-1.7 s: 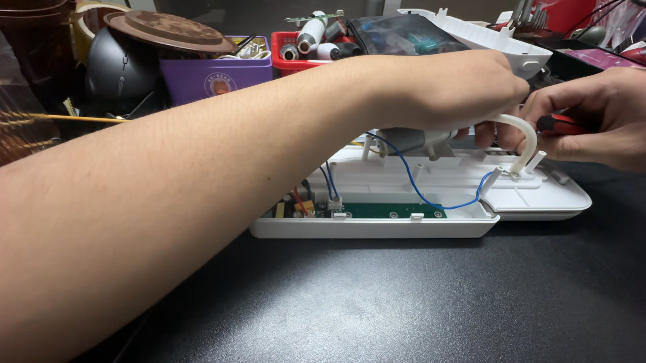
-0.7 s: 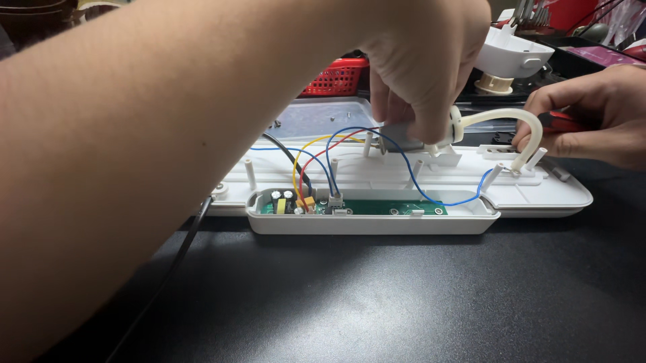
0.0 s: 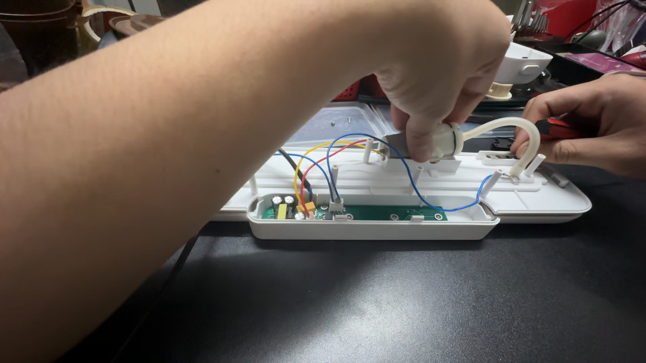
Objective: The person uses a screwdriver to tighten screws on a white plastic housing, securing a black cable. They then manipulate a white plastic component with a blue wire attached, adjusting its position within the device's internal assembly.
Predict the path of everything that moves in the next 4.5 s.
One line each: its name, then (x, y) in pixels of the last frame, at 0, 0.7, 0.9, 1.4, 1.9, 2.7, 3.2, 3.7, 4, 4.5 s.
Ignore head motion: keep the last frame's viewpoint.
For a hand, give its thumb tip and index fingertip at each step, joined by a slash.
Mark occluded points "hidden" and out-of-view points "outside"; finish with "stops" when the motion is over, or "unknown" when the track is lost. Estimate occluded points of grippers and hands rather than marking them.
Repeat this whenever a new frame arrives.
red and black screwdriver: (560, 129) (560, 128) (558, 127) (561, 119) (563, 118) (564, 116) (570, 116) (566, 119) stops
left hand: (420, 172)/(435, 134) (419, 173)/(437, 141) (420, 176)/(437, 145) (441, 146)/(437, 136) (484, 136)/(446, 126) (526, 131)/(506, 153) (566, 123)/(507, 161) (573, 106)/(492, 161) (571, 109)/(493, 160) (569, 112)/(488, 156)
right hand: (523, 156)/(520, 156) (520, 155)/(518, 155) (520, 154)/(518, 155) (513, 143)/(523, 146) (519, 142)/(522, 141) (527, 138)/(525, 137) (528, 134)/(534, 140) (523, 144)/(526, 139) (523, 144)/(522, 138) (523, 144)/(517, 136)

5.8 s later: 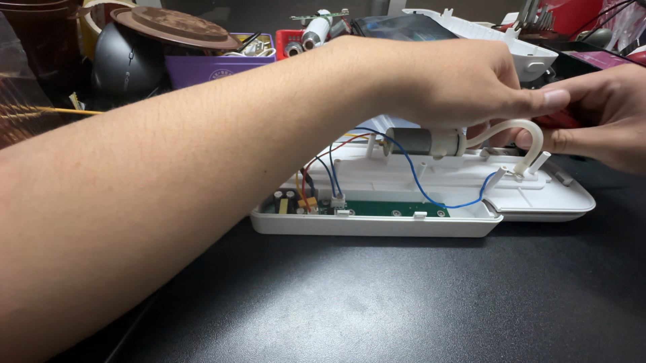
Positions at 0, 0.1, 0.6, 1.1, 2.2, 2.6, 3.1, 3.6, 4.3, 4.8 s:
left hand: (573, 97)/(488, 150) (577, 95)/(484, 149) (573, 106)/(482, 154) (567, 114)/(482, 163) (556, 113)/(477, 154) (551, 111)/(469, 139) (553, 112)/(470, 146) (555, 108)/(467, 142) (551, 112)/(473, 149) (549, 111)/(472, 141)
right hand: (519, 143)/(501, 121) (519, 142)/(502, 114) (512, 144)/(500, 132) (514, 143)/(493, 132) (517, 158)/(499, 143) (514, 156)/(494, 136) (515, 154)/(493, 139) (509, 155)/(486, 129) (507, 154)/(477, 135) (505, 153)/(478, 134)

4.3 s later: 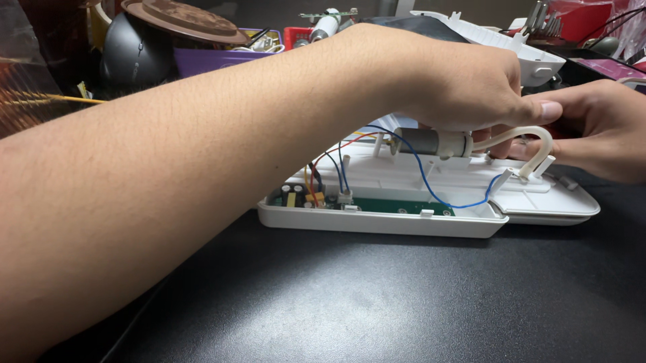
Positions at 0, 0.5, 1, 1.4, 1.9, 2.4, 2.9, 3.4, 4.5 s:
red and black screwdriver: (567, 128) (567, 127) (565, 128) (557, 128) (561, 130) (561, 129) (570, 127) (583, 138) (599, 128)
right hand: (513, 156)/(484, 137) (511, 155)/(484, 136) (521, 159)/(498, 135) (520, 156)/(495, 133) (517, 154)/(495, 135) (519, 159)/(495, 128) (536, 151)/(507, 139) (551, 157)/(510, 150) (553, 146)/(520, 147)

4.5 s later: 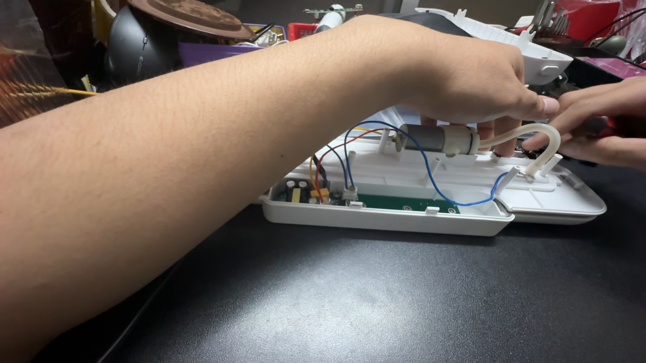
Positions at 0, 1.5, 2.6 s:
red and black screwdriver: (604, 126) (563, 124) (577, 127)
right hand: (557, 144)/(523, 144) (524, 145)/(489, 143) (529, 154)/(508, 142)

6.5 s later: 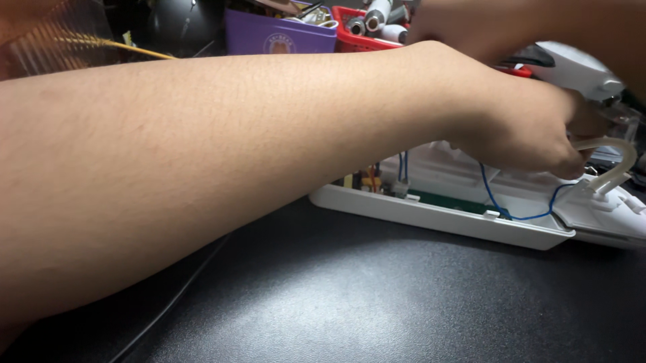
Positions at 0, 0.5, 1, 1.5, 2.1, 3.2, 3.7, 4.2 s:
red and black screwdriver: hidden (636, 73) (609, 133) (600, 134) (602, 131) hidden outside outside
left hand: (573, 166)/(570, 165) (560, 168)/(553, 180) (564, 171)/(550, 177) (560, 165)/(546, 172) (558, 163)/(548, 176) (564, 159)/(556, 186) stops

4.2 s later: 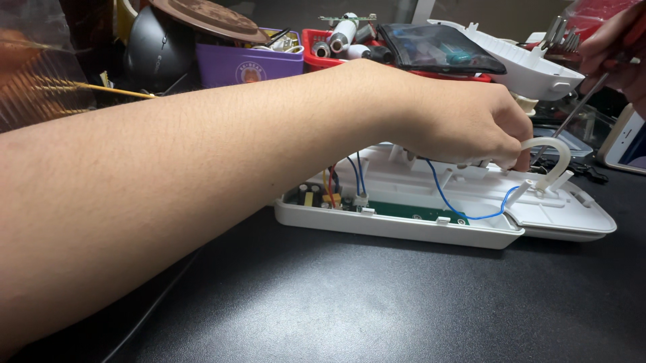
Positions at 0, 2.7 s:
red and black screwdriver: (612, 65) (599, 70)
right hand: (620, 27)/(585, 46) (620, 16)/(570, 26)

